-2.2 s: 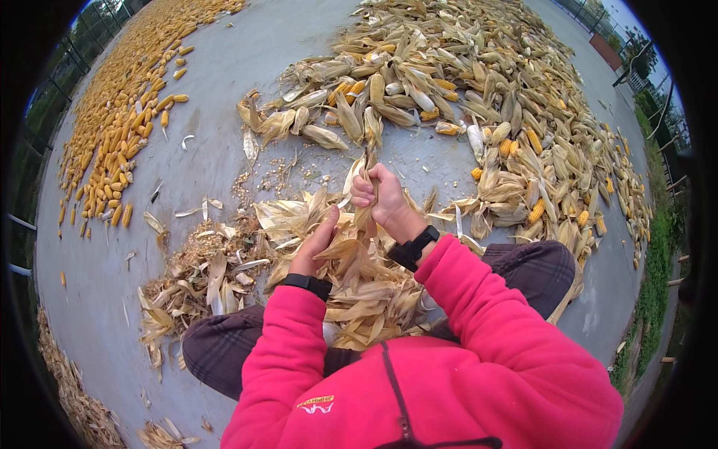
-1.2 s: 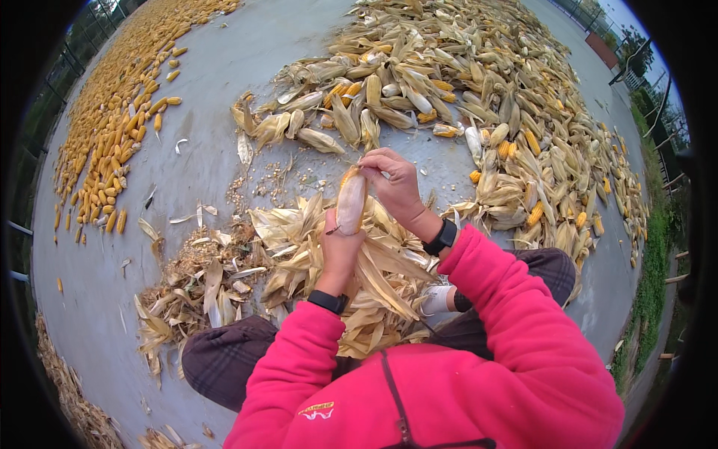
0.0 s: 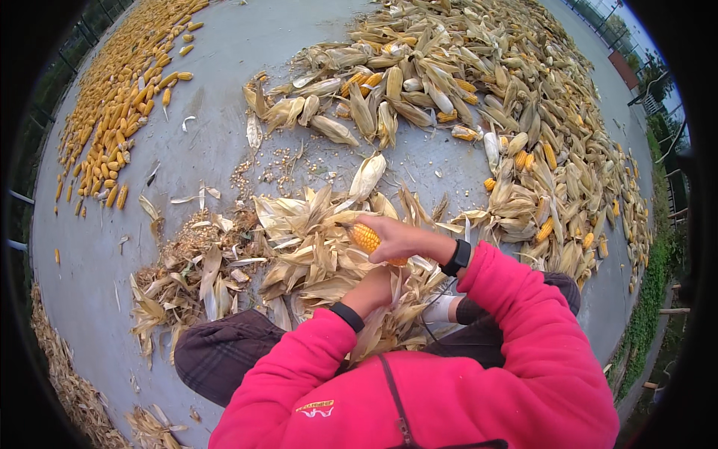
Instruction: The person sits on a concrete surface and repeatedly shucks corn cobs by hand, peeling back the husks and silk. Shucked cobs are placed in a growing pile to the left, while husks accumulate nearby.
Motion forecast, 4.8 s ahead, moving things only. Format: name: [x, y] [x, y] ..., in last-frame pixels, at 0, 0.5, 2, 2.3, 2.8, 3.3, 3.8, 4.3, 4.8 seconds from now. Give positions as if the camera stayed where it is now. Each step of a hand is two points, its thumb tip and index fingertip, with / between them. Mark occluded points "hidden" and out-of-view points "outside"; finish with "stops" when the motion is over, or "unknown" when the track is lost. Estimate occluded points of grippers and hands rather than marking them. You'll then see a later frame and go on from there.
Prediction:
corn cob in pale husk: [376, 244] [247, 86] hidden hidden hidden hidden hidden hidden hidden
large corn cob in whitish husk: [367, 176] [367, 176] [324, 217] [326, 223] [332, 193] [377, 192] [377, 197] [440, 191] hidden
left hand: [401, 281]/[397, 273] [369, 234]/[353, 220] [275, 188]/[290, 189] [295, 196]/[303, 198] [327, 214]/[323, 189] [375, 243]/[356, 215] [389, 247]/[386, 240] [368, 247]/[353, 217] [366, 263]/[354, 262]
right hand: [373, 246]/[366, 218] [374, 128]/[363, 129] [332, 255]/[333, 214] [335, 262]/[345, 206] [368, 197]/[333, 201] [374, 183]/[368, 184] [369, 196]/[369, 192] [430, 174]/[425, 174] [374, 210]/[386, 202]

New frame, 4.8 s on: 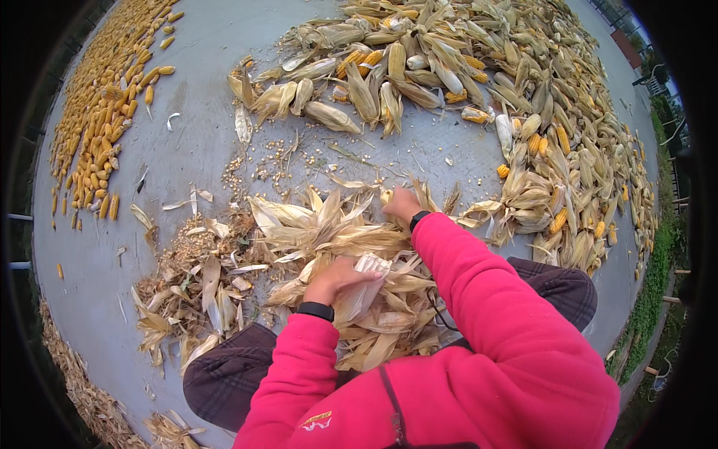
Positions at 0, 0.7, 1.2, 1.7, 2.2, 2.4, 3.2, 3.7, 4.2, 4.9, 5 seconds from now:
small corn cob in tan husk: [387, 199] [318, 254] [321, 275] [323, 234] [308, 248] [379, 199] [401, 168] hidden hidden hidden hidden
corn cob in split husk: [390, 109] [390, 109] [390, 109] [390, 109] [390, 109] [390, 109] [390, 109] [391, 105] [364, 192] [351, 272] [320, 262]
left hand: [375, 272]/[362, 266] [290, 218]/[289, 211] [310, 253]/[314, 237] [252, 259]/[262, 255] [234, 236]/[248, 259] [266, 245]/[271, 248] [387, 287]/[367, 243] [354, 226]/[344, 210] [354, 208]/[336, 179] [319, 237]/[324, 235] [271, 235]/[280, 230]
right hand: [380, 206]/[394, 195] [325, 230]/[317, 210] [315, 255]/[319, 241] [413, 166]/[423, 153] [295, 257]/[293, 225] [383, 152]/[373, 164] [411, 155]/[400, 156] [382, 124]/[388, 131] [392, 194]/[390, 189] [364, 230]/[373, 222] [395, 207]/[405, 202]

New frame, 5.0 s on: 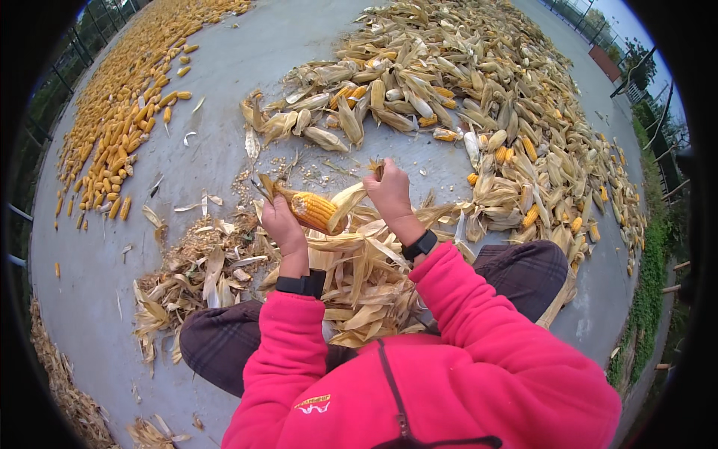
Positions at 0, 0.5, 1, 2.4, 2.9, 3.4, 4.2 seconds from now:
corn cob in split husk: [314, 211] [316, 207] [354, 187] [341, 148] hidden hidden hidden
long corn cob in beige husk: [325, 139] [325, 139] [325, 139] [325, 139] [318, 131] [375, 142] [465, 167]
left hand: [279, 194]/[285, 194] [279, 206]/[286, 192] [314, 201]/[290, 171] [328, 211]/[316, 202] outside [286, 212]/[266, 205] [287, 215]/[268, 204]
right hand: [369, 178]/[377, 175] [314, 225]/[322, 188] [362, 195]/[361, 183] [339, 137]/[341, 139] [303, 141]/[306, 142] [304, 142]/[300, 113] [256, 132]/[255, 128]

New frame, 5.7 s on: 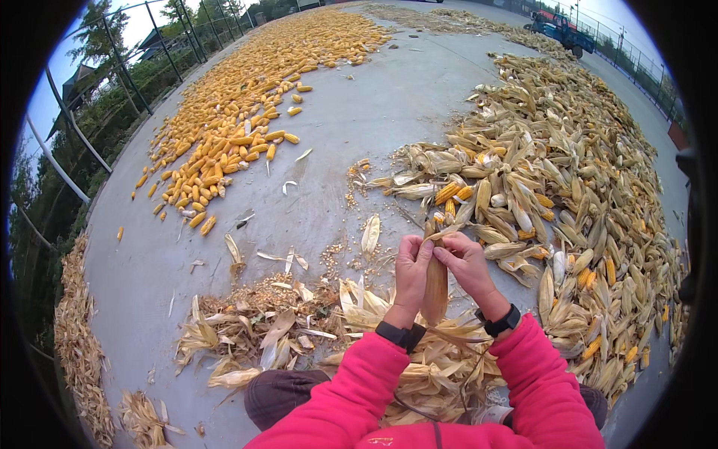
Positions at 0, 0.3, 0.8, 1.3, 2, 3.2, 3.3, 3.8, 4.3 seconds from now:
corn cob in brownish husk: [435, 281] [424, 324] [493, 321] [462, 334] [413, 317] [467, 344] [433, 294] hidden hidden
heap of loose dry corn husks: [426, 365] [426, 365] [426, 365] [426, 365] [426, 365] [426, 365] [426, 365] [418, 361] [405, 379]
left hand: [428, 242]/[426, 243] [442, 284]/[430, 283] [372, 309]/[382, 316] [454, 345]/[448, 323] [407, 302]/[419, 302] [462, 394]/[462, 389] [445, 381]/[442, 378] [381, 312]/[359, 298] [418, 378]/[414, 370]
right hand: [437, 253]/[434, 243] [441, 291]/[437, 282] [528, 262]/[525, 262] [483, 281]/[471, 279] [463, 318]/[462, 321] [456, 327]/[459, 325] [430, 270]/[428, 274] [482, 332]/[501, 321] [430, 378]/[436, 363]

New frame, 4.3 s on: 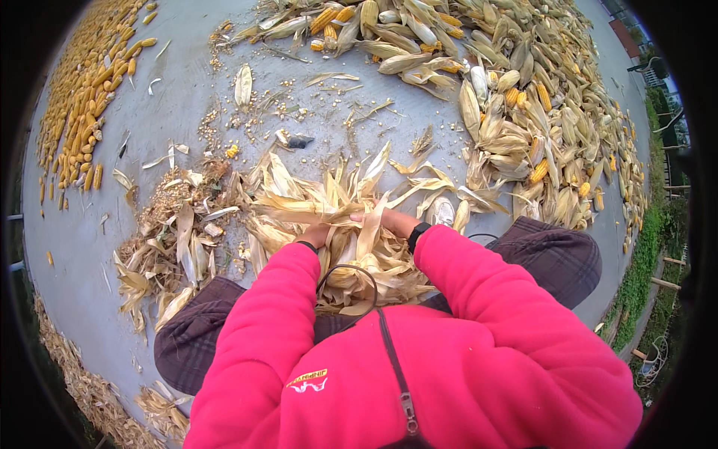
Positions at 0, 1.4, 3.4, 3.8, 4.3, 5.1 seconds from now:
long corn cob in beige husk: [470, 110] [470, 110] [470, 110] [470, 110] [470, 110] [421, 69]
heap of loose dry corn husks: [334, 230] [288, 257] hidden hidden hidden hidden
left hand: [344, 223]/[337, 216] [329, 268]/[324, 245] [308, 317]/[295, 297] [322, 302]/[313, 285] [350, 280]/[344, 273] [219, 191]/[216, 193]
right hand: [352, 218]/[357, 200] [355, 244]/[357, 227] [427, 205]/[431, 205] [425, 163]/[426, 160] [481, 144]/[484, 132] [423, 64]/[409, 64]

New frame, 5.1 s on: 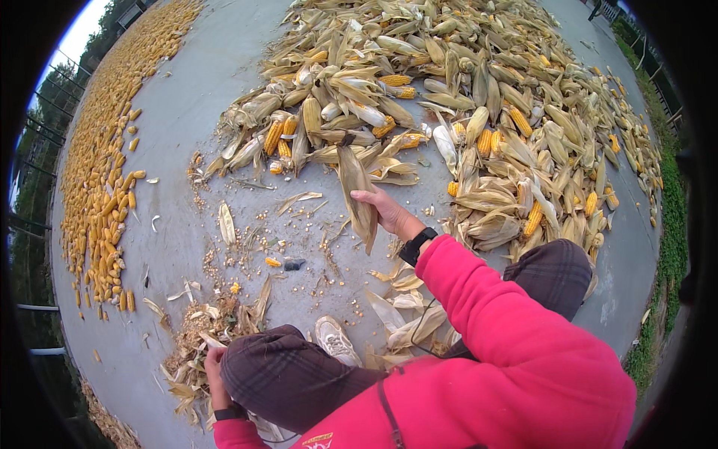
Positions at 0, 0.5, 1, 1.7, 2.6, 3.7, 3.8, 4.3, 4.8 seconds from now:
long corn cob in beige husk: [358, 193] [311, 261] [324, 296] [330, 259] [317, 272] [412, 269] [417, 267] [50, 245] hidden
left hand: [226, 343]/[225, 344] [272, 229]/[267, 226] [303, 265]/[300, 261] [311, 248]/[304, 253] [256, 251]/[267, 268] [390, 312]/[390, 304] [391, 318]/[384, 301] [396, 320]/[393, 289] [379, 308]/[372, 290]
right hand: [354, 193]/[348, 187] [317, 281]/[292, 229] [315, 276]/[304, 264] [320, 216]/[320, 216] [305, 280]/[292, 266] [401, 254]/[398, 255] [393, 246]/[389, 251] [242, 262]/[242, 239] [488, 220]/[515, 224]

